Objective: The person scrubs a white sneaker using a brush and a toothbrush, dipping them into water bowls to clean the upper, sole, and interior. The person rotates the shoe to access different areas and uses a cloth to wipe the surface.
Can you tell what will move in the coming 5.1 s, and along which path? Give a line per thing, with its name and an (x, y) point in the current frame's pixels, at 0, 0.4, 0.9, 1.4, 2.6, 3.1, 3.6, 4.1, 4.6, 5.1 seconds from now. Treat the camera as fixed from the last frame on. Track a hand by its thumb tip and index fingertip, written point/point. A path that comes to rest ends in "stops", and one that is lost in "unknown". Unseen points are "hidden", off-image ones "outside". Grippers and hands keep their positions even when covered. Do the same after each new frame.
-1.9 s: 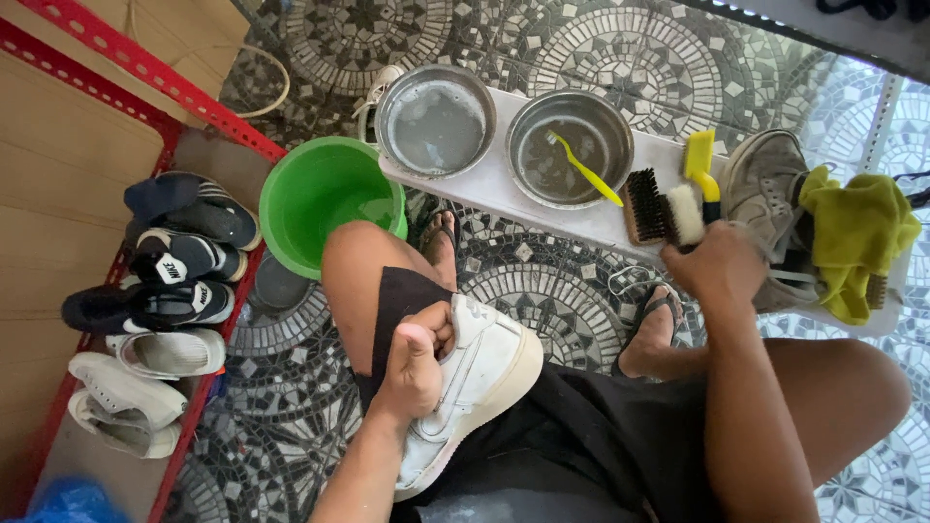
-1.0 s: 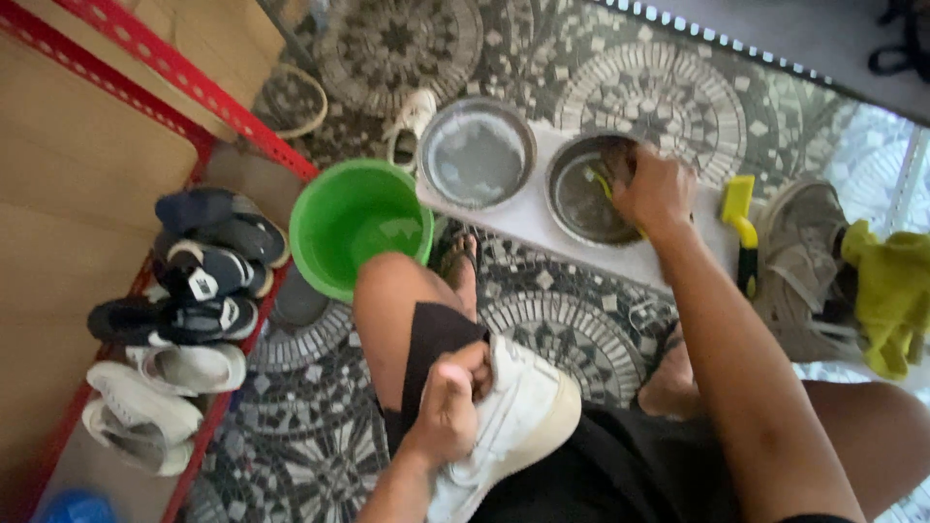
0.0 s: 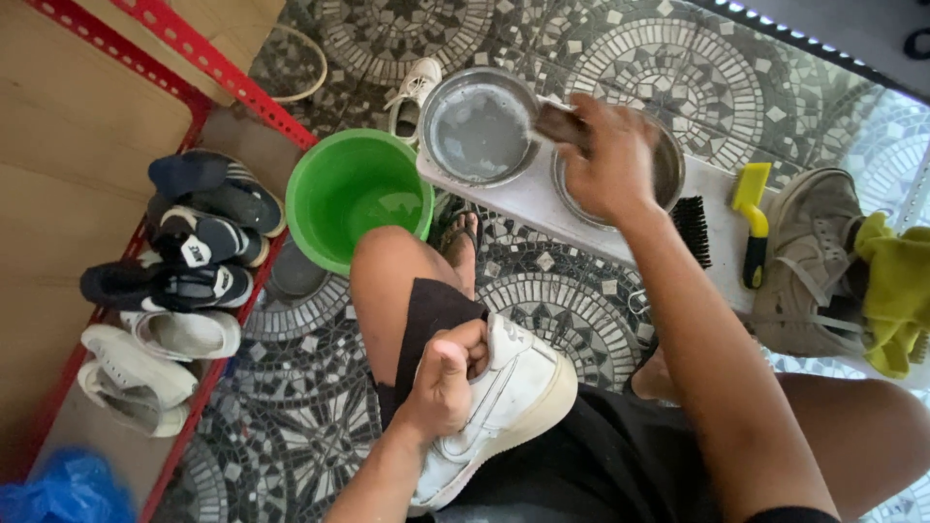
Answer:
white Nike Air sneaker: (501, 402) (502, 402) (502, 444) (664, 435) (608, 410) (589, 382) (576, 353) (579, 375) (572, 416) (566, 383)
white-bristled wooden brush: (559, 126) (476, 142) (498, 118) (627, 166) (654, 407) (640, 417) (595, 434) (621, 426) (626, 398) (577, 433)
left hand: (444, 344)/(475, 377) (444, 352)/(470, 379) (392, 439)/(443, 423) (428, 355)/(584, 412) (570, 353)/(634, 398) (546, 341)/(615, 378) (547, 357)/(596, 386) (553, 361)/(587, 366) (541, 398)/(571, 419) (534, 391)/(580, 414)
right hand: (565, 147)/(572, 99) (499, 153)/(473, 116) (514, 142)/(503, 90) (643, 169)/(646, 133) (624, 409)/(635, 392) (597, 429)/(614, 408) (563, 449)/(589, 428) (585, 449)/(618, 423) (595, 401)/(622, 387) (550, 450)/(582, 423)

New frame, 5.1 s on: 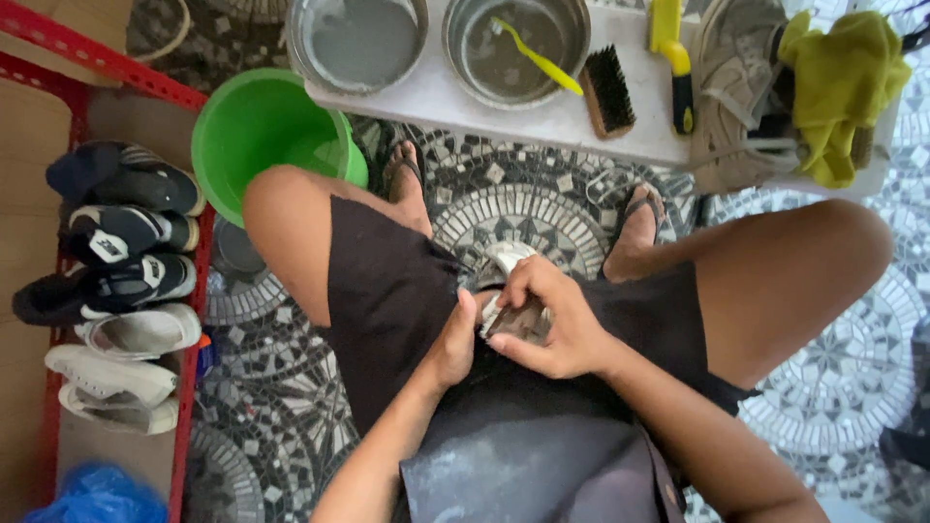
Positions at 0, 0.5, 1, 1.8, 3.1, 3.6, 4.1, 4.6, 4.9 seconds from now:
white Nike Air sneaker: (506, 276) (522, 310) (520, 295) (546, 291) (540, 305) (511, 295) (518, 309) (518, 295) (534, 297)
white-bristled wooden brush: (516, 318) (555, 272) (528, 359) (569, 294) (586, 275) (542, 334) (567, 288) (522, 372) (644, 263)
left hand: (471, 290)/(528, 303) (467, 288)/(534, 308) (491, 278)/(534, 285) (533, 230)/(575, 306) (500, 262)/(570, 292) (480, 294)/(524, 319) (479, 287)/(530, 310) (488, 285)/(531, 307) (493, 274)/(527, 273)
right hand: (491, 341)/(520, 308) (535, 279)/(558, 261) (505, 391)/(530, 374) (556, 320)/(591, 300) (566, 289)/(601, 273) (518, 364)/(551, 320) (541, 300)/(576, 282) (504, 404)/(538, 379) (682, 246)/(680, 238)

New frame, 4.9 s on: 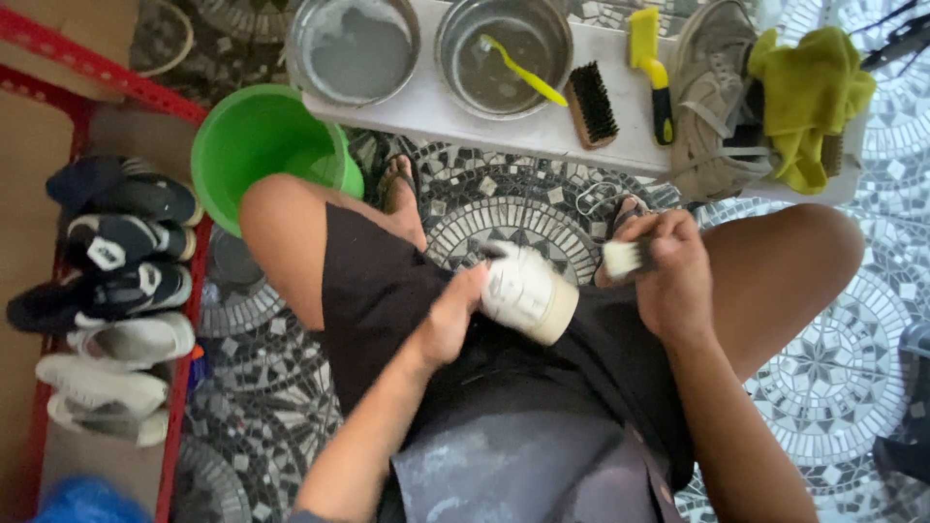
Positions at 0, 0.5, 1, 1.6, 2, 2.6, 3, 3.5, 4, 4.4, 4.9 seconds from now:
white Nike Air sneaker: (525, 293) (550, 250) (465, 339) (458, 344) (472, 333) (460, 335) (471, 337) (454, 341) (458, 338) (464, 334) (455, 337)
white-bristled wooden brush: (629, 257) (646, 215) (556, 302) (531, 296) (546, 246) (526, 282) (546, 225) (523, 277) (533, 257) (540, 227) (523, 285)
left hand: (485, 270)/(518, 270) (513, 308)/(562, 222) (462, 260)/(444, 310) (498, 223)/(477, 280) (481, 222)/(475, 277) (475, 221)/(473, 272) (477, 225)/(474, 279) (471, 218)/(473, 273) (467, 217)/(470, 276) (471, 221)/(473, 275) (469, 212)/(473, 270)
right hand: (664, 239)/(662, 233) (594, 299)/(595, 175) (532, 329)/(503, 267) (504, 333)/(514, 286) (525, 274)/(536, 240) (502, 309)/(517, 268) (522, 244)/(546, 212) (499, 308)/(523, 265) (509, 283)/(532, 248) (518, 252)/(551, 224) (490, 314)/(525, 287)

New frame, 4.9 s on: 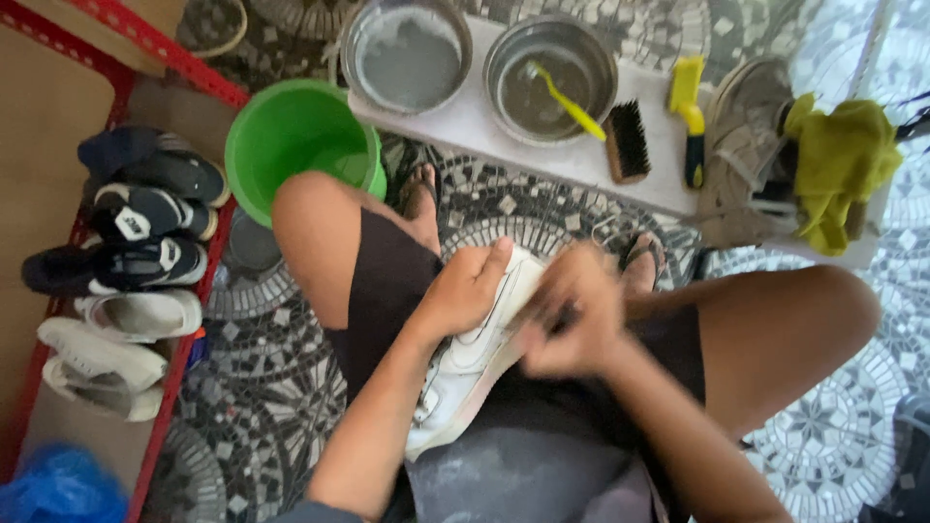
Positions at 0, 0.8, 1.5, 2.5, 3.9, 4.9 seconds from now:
white Nike Air sneaker: (471, 357) (486, 358) (474, 370) (490, 352) (475, 357) (482, 346)
white-bristled wooden brush: (549, 315) (568, 279) (539, 287) (555, 259) (551, 313) (482, 362)
left hand: (500, 237)/(496, 293) (485, 234)/(522, 301) (460, 233)/(505, 301) (454, 246)/(497, 303) (448, 253)/(487, 302) (455, 214)/(524, 282)
right hand: (515, 340)/(550, 318) (543, 302)/(579, 277) (513, 322)/(553, 287) (531, 279)/(576, 251) (528, 334)/(576, 310) (456, 385)/(508, 363)

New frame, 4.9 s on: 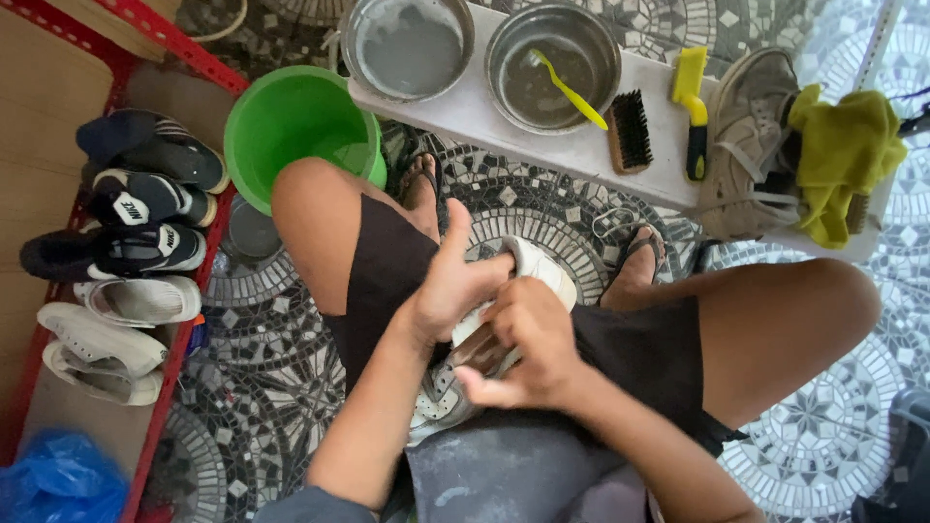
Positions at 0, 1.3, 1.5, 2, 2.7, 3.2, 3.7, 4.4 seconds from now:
white Nike Air sneaker: (480, 334) (477, 344) (470, 345) (483, 346) (496, 339) (480, 347) (512, 334) (550, 300)
white-bristled wooden brush: (480, 350) (543, 285) (510, 335) (581, 271) (599, 251) (558, 311) (573, 249) (596, 246)
left hand: (454, 202)/(522, 271) (427, 205)/(557, 253) (420, 212)/(545, 257) (410, 221)/(539, 267) (408, 226)/(540, 256) (407, 233)/(532, 259) (333, 341)/(500, 298) (384, 431)/(514, 312)
right hand: (452, 373)/(505, 351) (513, 307)/(567, 287) (480, 359)/(521, 340) (556, 299)/(602, 272) (561, 273)/(606, 243) (520, 346)/(571, 310) (588, 223)/(578, 230) (618, 233)/(596, 226)

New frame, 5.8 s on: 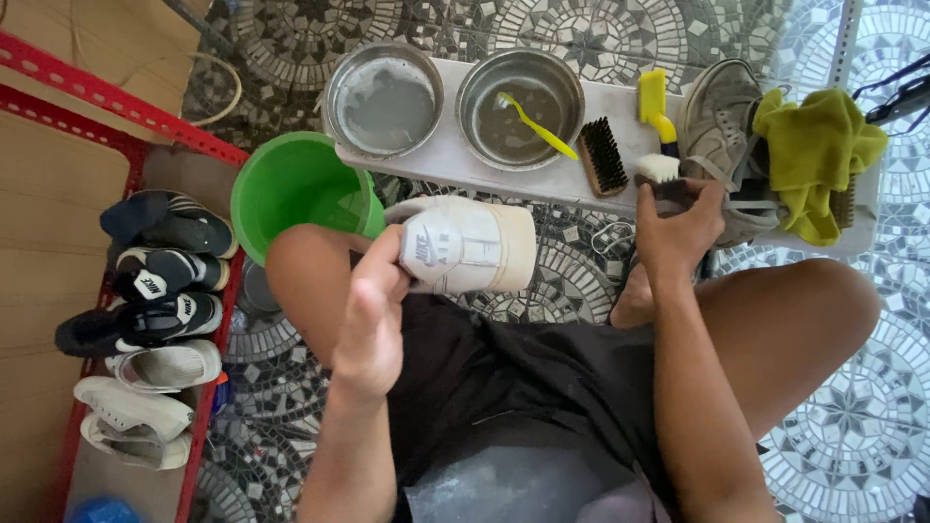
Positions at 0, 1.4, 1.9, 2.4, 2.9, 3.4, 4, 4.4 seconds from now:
white Nike Air sneaker: (465, 245) (460, 275) (464, 273) (454, 273) (451, 276) (501, 304) (526, 305) (528, 310)
white-bristled wooden brush: (663, 180) (635, 173) stops
yellow toothbrush: (538, 126) (530, 115) (553, 151) (408, 115) (436, 120) (528, 240) (526, 274) (546, 254)
left hand: (366, 263)/(439, 211) (420, 264)/(447, 244) (426, 263)/(451, 247) (400, 263)/(459, 263) (402, 259)/(450, 275) (446, 272)/(497, 280) (473, 273)/(512, 265) (471, 271)/(513, 261)
right hand: (651, 187)/(683, 184) (546, 133)/(550, 123) (586, 177)/(584, 164) (439, 125)/(433, 116) (474, 136)/(460, 123) (564, 234)/(554, 226) (536, 247)/(549, 255) (556, 226)/(565, 237)

